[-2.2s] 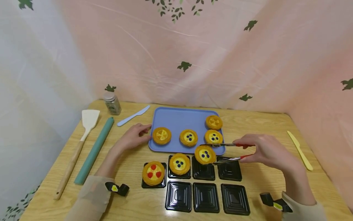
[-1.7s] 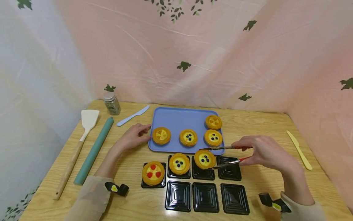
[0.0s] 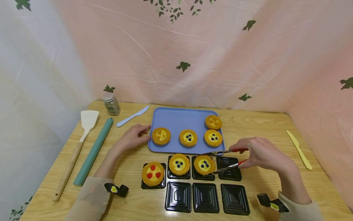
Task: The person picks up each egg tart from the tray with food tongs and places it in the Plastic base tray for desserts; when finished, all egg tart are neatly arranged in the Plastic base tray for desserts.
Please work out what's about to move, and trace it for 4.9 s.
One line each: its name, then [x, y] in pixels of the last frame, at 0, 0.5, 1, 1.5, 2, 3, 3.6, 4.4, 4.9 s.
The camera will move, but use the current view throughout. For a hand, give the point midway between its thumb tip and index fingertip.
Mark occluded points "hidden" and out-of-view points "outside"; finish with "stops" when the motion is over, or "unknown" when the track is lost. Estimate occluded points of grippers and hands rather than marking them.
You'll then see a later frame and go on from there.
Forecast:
metal tongs with red handles: [228, 158] [228, 158] [228, 158] [227, 159] [231, 150] [236, 124] [235, 124] stops
right hand: [234, 159] [234, 160] [233, 160] [234, 159] [237, 150] [242, 127] [240, 127] stops

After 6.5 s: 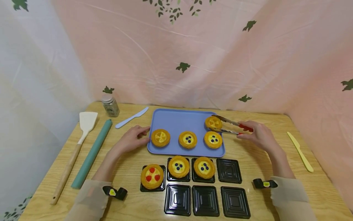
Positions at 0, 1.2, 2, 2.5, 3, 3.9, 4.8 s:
metal tongs with red handles: [234, 128] [256, 142] [256, 165] [254, 166] [254, 166] [255, 166] [259, 162]
egg tart with yellow fruit pieces: [213, 123] [231, 140] [232, 166] [231, 167] stops
right hand: [239, 129] [261, 144] [263, 166] [261, 167] [261, 167] [261, 167] [267, 162]

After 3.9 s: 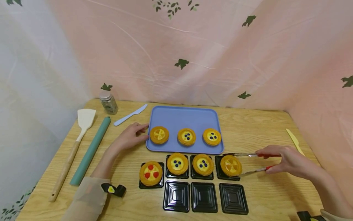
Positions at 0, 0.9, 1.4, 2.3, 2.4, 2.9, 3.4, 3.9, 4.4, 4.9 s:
metal tongs with red handles: [254, 163] [258, 158] [250, 130] [235, 136] stops
right hand: [260, 163] [266, 158] [255, 132] [240, 136] stops

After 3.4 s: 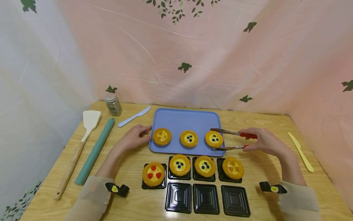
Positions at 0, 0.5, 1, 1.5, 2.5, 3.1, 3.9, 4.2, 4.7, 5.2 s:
metal tongs with red handles: [235, 141] [235, 140] [235, 140] [235, 139] [238, 137] [216, 156] [205, 179] [203, 181] stops
blueberry egg tart: [214, 139] [214, 139] [214, 139] [214, 139] [215, 135] [194, 163] [183, 191] [181, 194] stops
right hand: [240, 141] [240, 141] [240, 141] [240, 140] [242, 138] [224, 154] [212, 176] [210, 178] [210, 182] [210, 183]

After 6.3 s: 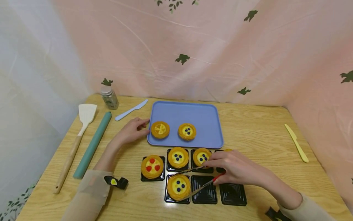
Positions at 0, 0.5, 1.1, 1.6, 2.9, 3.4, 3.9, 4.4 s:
metal tongs with red handles: [200, 177] [201, 177] [205, 170] [214, 137] [205, 130] stops
right hand: [208, 176] [208, 176] [214, 168] [222, 139] [213, 131] stops

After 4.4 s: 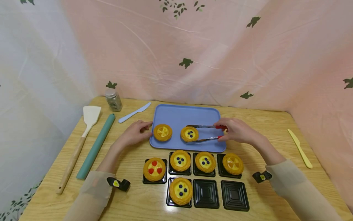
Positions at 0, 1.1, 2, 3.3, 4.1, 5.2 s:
metal tongs with red handles: [208, 133] [223, 141] [230, 177] [228, 179] stops
blueberry egg tart: [190, 134] [201, 144] [209, 186] [207, 190] stops
right hand: [216, 134] [231, 142] [239, 174] [236, 176] stops

